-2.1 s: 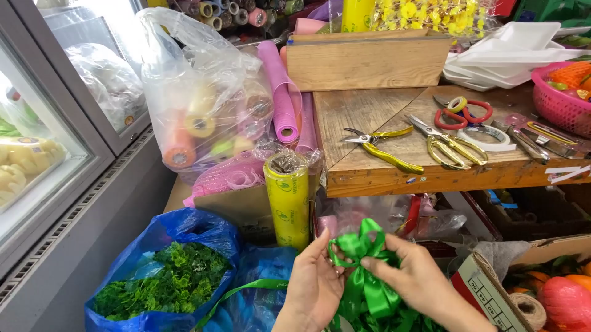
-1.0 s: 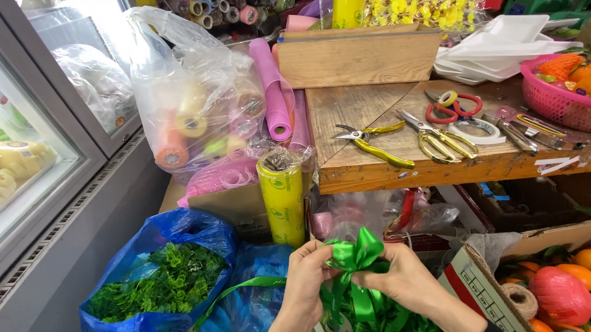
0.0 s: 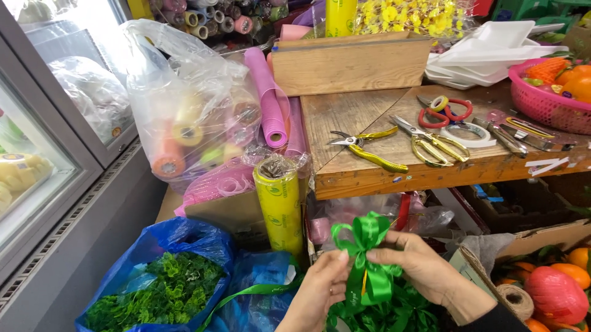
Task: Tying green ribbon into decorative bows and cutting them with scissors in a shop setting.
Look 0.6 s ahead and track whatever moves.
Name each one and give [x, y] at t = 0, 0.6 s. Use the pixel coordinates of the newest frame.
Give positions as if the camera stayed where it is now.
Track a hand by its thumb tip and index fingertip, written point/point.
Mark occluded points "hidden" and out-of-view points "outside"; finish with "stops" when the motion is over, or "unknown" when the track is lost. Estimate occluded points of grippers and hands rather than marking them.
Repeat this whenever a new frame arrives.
green ribbon bow with gold twist tie: [366, 255] [345, 271]
left hand: [346, 249]/[350, 260] [350, 274]/[354, 268]
right hand: [365, 255]/[360, 243] [401, 218]/[401, 211]

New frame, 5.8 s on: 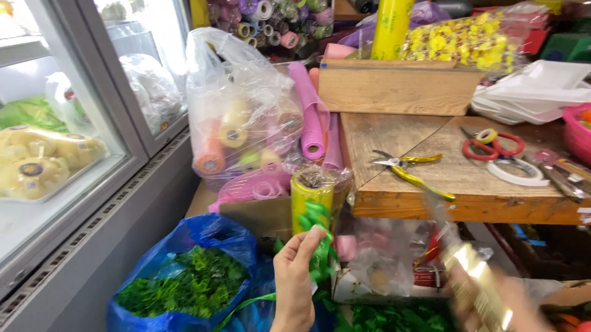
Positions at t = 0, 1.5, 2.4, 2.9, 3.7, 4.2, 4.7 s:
green ribbon bow with gold twist tie: [317, 242] [372, 262] [407, 293] [402, 293] [415, 270] [416, 294] hidden
gold-handled scissors: [464, 267] [483, 181] stops
left hand: [317, 230]/[326, 233] [376, 268]/[358, 268] [411, 286]/[394, 254] [405, 291]/[392, 271] [432, 315]/[407, 271] [356, 272]/[347, 260] [335, 258]/[333, 251]
right hand: [516, 272]/[526, 283] [422, 269]/[416, 272] [402, 292]/[392, 276] [406, 277]/[399, 276] [423, 263]/[418, 256] [421, 281]/[418, 283] [403, 322]/[402, 313]

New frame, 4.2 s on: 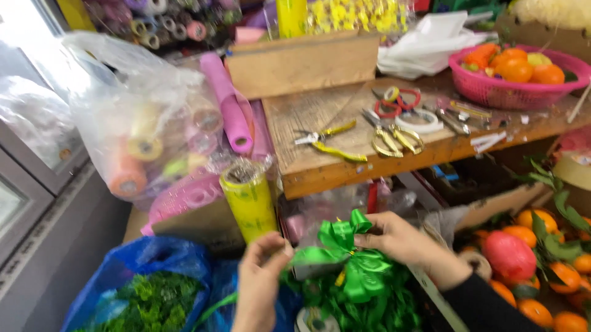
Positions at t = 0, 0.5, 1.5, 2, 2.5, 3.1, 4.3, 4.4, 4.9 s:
length of green satin ribbon: hidden hidden hidden [306, 277] [414, 234] [286, 260] [319, 258] [325, 255] [330, 255]
left hand: [291, 252]/[281, 243] [266, 246]/[264, 239] [230, 260]/[233, 254] [231, 257]/[233, 253] [236, 241]/[257, 240] [287, 250]/[284, 245] [319, 267]/[322, 261] [319, 262]/[323, 261] [322, 266]/[321, 266]
right hand: [351, 241]/[350, 244] [353, 280]/[352, 271] [302, 296]/[316, 293] [312, 288]/[311, 274] [384, 206]/[393, 198] [342, 172]/[339, 166] [356, 213]/[356, 222] [364, 213]/[363, 219] [376, 206]/[373, 214]

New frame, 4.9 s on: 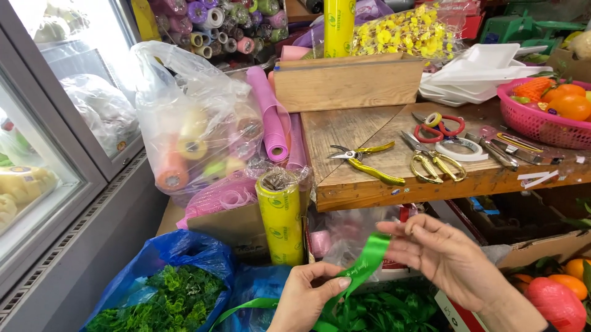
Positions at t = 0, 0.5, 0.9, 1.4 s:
length of green satin ribbon: [360, 270] [358, 286] [351, 283] [337, 268]
left hand: [350, 280]/[348, 280] [356, 286]/[357, 264] [353, 281]/[343, 287] [342, 264]/[336, 269]
right hand: [413, 227]/[409, 234] [400, 249]/[393, 258] [406, 241]/[397, 243] [372, 275]/[364, 270]

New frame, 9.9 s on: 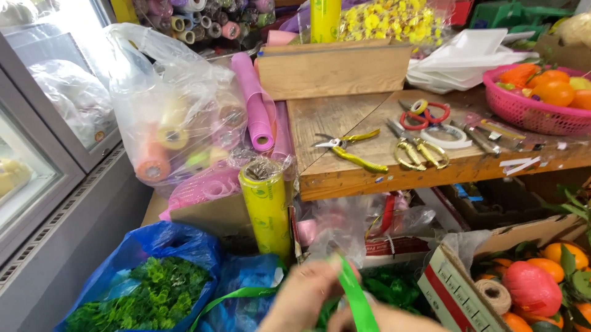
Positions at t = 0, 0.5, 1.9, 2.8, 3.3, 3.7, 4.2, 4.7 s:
length of green satin ribbon: [354, 293] [335, 276] [346, 275] [348, 276] [353, 268] [373, 272] [361, 265] [356, 267]
left hand: [343, 261]/[353, 273] [319, 262]/[303, 256] [340, 288]/[340, 256] [341, 289]/[352, 263] [335, 289]/[332, 240] [334, 273]/[338, 267] [335, 280]/[328, 257] [339, 283]/[344, 255]
right hand: [341, 311]/[342, 331] [343, 270]/[335, 272] [353, 267]/[339, 251] [342, 277]/[342, 275] [351, 268]/[349, 262] [364, 272]/[354, 279] [360, 262]/[375, 269] [351, 272]/[344, 262]

